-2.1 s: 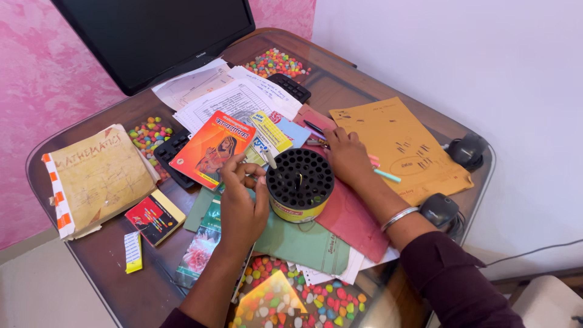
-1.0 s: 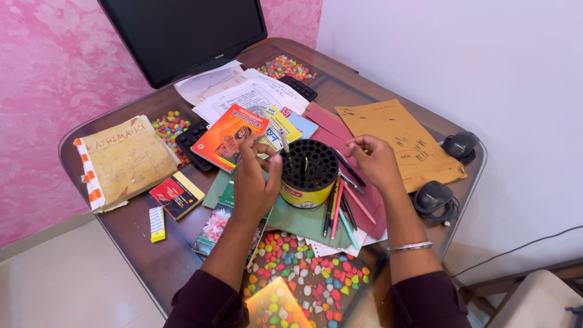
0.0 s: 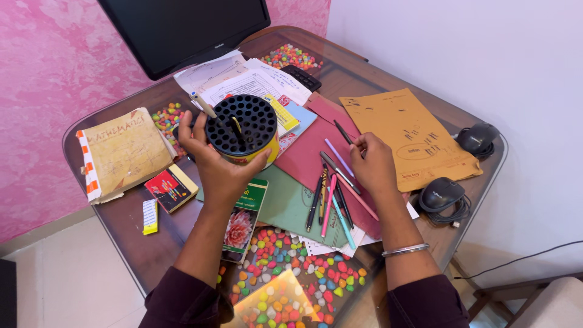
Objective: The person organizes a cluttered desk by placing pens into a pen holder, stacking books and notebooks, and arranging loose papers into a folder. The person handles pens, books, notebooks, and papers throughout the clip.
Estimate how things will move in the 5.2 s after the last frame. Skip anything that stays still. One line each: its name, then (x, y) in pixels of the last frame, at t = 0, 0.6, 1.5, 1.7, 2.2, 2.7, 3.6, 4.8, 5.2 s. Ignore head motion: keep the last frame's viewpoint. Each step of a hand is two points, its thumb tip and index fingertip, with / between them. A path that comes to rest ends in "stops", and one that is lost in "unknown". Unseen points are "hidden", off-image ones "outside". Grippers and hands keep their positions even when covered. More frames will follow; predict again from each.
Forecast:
yellow and black pen holder: (243, 130) (271, 134) (277, 132) stops
black pen with pink clip: (344, 133) (352, 134) (322, 139) (302, 158) (246, 135) (264, 136) (279, 134) stops
lavender pen: (339, 158) (339, 158) (339, 158) (339, 158) (339, 158) (332, 159) (332, 144) (294, 159) (251, 136)
left hand: (267, 150)/(188, 113) (288, 157)/(244, 127) (271, 143)/(247, 125) (303, 171)/(297, 146) (257, 136)/(251, 132) (266, 140)/(260, 124) (277, 161)/(292, 136) (298, 163)/(294, 152) (245, 137)/(235, 132)
right hand: (353, 147)/(357, 147) (363, 145)/(367, 143) (337, 143)/(332, 143) (320, 158)/(316, 159) (350, 149)/(352, 146) (343, 166)/(346, 165) (345, 151)/(348, 147) (313, 162)/(309, 156) (337, 145)/(337, 142)

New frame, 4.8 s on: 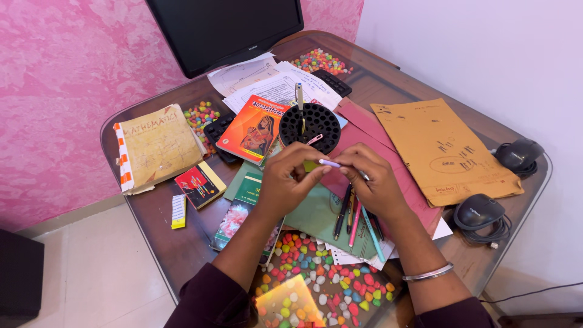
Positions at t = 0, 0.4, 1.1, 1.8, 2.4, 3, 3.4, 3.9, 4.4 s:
lavender pen: (332, 164) (289, 139) (307, 137) hidden hidden hidden hidden hidden hidden
grey pen: (360, 172) (360, 172) (355, 166) (362, 132) (294, 138) (273, 135) (283, 134) (290, 140) (290, 140)
light pink pen: hidden hidden hidden hidden hidden hidden (371, 185) (375, 139) (331, 166)
left hand: (327, 169)/(324, 157) (276, 140)/(267, 133) (299, 144)/(288, 136) (306, 152)/(306, 141) (279, 144)/(277, 132) (273, 138)/(268, 116) (285, 139)/(280, 117) (292, 145)/(286, 127) (333, 168)/(328, 159)
right hand: (341, 169)/(338, 162) (366, 153)/(366, 149) (360, 177)/(371, 178) (370, 144)/(377, 143) (359, 157)/(361, 145) (372, 175)/(376, 175) (371, 192)/(380, 189) (378, 143)/(380, 138) (337, 171)/(331, 159)

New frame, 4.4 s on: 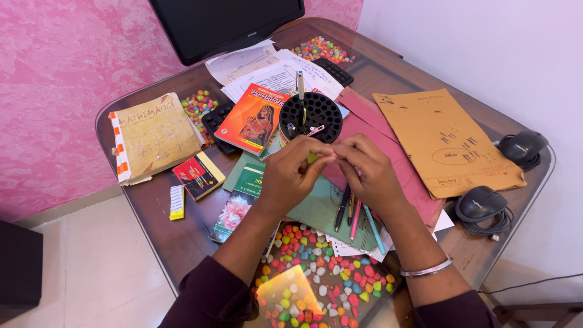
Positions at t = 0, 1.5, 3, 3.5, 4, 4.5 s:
light pink pen: (332, 155) (317, 101) (323, 114) stops
black pen: (378, 207) (378, 207) (364, 170) (349, 164) (279, 112) (285, 87)
left hand: (334, 157)/(329, 147) (322, 93)/(316, 79) (349, 180)/(358, 164) (351, 178)/(340, 143) (267, 120)/(241, 99) (270, 87)/(258, 73)
right hand: (338, 160)/(332, 147) (361, 172)/(369, 174) (374, 146)/(373, 154) (358, 157)/(355, 153) (362, 150)/(363, 156) (356, 175)/(360, 175)

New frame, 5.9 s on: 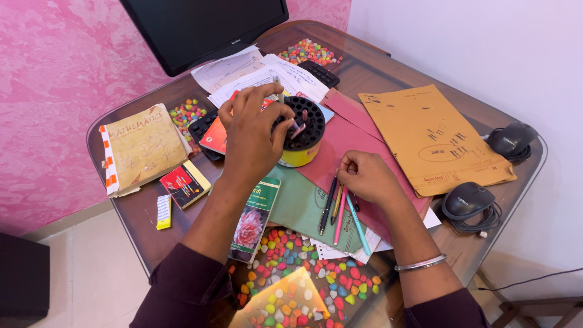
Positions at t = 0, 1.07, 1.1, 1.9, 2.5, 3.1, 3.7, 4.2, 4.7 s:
dark blue click pen: (328, 205) (328, 205) (328, 205) (324, 221) (268, 126) (253, 104) (262, 115) hidden hidden
gel pen with black grip: (354, 201) (354, 201) (354, 201) (340, 173) (341, 156) (341, 144) (336, 140) (331, 139) (295, 133)
left hand: (291, 125)/(289, 119) (315, 119)/(314, 114) (315, 121)/(315, 115) (324, 216)/(330, 220) (274, 139)/(260, 116) (256, 109)/(242, 95) (252, 123)/(262, 104) (331, 186)/(342, 181) (297, 135)/(293, 128)
right hand: (340, 173)/(347, 174) (348, 171)/(351, 169) (348, 171)/(351, 169) (344, 176)/(352, 173) (346, 163)/(353, 167) (345, 152)/(351, 157) (341, 151)/(344, 153) (348, 144)/(350, 135) (343, 151)/(351, 156)

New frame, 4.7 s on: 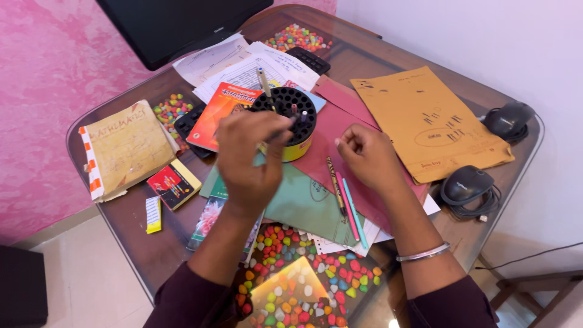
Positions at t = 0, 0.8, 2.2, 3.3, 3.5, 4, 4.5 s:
gold and black patterned pen: (336, 187) (336, 191) (332, 137) (292, 68) (290, 70) (291, 86) (292, 99)
teal pen: (354, 213) (354, 213) (354, 213) (354, 213) (354, 213) (354, 213) (357, 236)
hot pink pen: (348, 207) (348, 207) (348, 207) (348, 207) (348, 207) (348, 207) (350, 232)
left hand: (287, 130)/(282, 123) (290, 139)/(289, 134) (321, 161)/(328, 147) (295, 71)/(292, 51) (293, 69)/(288, 52) (296, 79)/(294, 72) (343, 217)/(356, 218)
right hand: (338, 143)/(347, 148) (327, 168)/(336, 171) (342, 148)/(346, 152) (339, 149)/(345, 155) (339, 150)/(346, 155) (341, 151)/(347, 156) (345, 148)/(350, 153)

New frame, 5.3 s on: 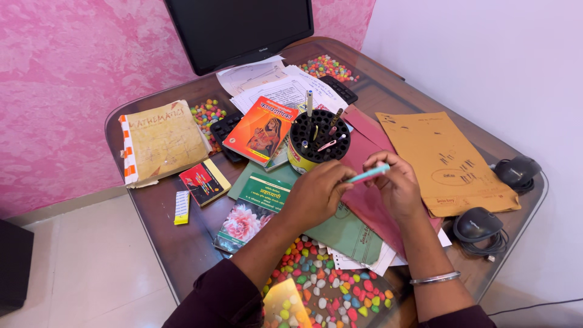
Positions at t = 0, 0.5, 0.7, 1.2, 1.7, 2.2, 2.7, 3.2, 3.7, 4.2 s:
teal pen: (368, 174) (362, 164) (350, 171) (282, 125) (305, 127) (329, 125) (330, 128) stops
hot pink pen: (367, 179) (354, 180) (357, 175) (365, 163) (363, 162) (360, 165) (360, 165) (355, 162) (370, 142) (384, 149)
left hand: (350, 186)/(351, 179) (353, 183)/(340, 176) (356, 176)/(347, 162) (275, 120)/(259, 111) (296, 135)/(285, 133) (330, 112)/(325, 106) (337, 125)/(331, 121) (363, 170)/(361, 154) (341, 158)/(339, 153) (326, 151)/(325, 145)
right hand: (386, 164)/(371, 163) (361, 176)/(358, 166) (354, 185)/(355, 177) (373, 162)/(373, 155) (371, 160)/(371, 153) (369, 161)/(369, 155) (368, 162)/(368, 156) (361, 174)/(368, 149) (398, 149)/(401, 139) (389, 152)/(391, 147)

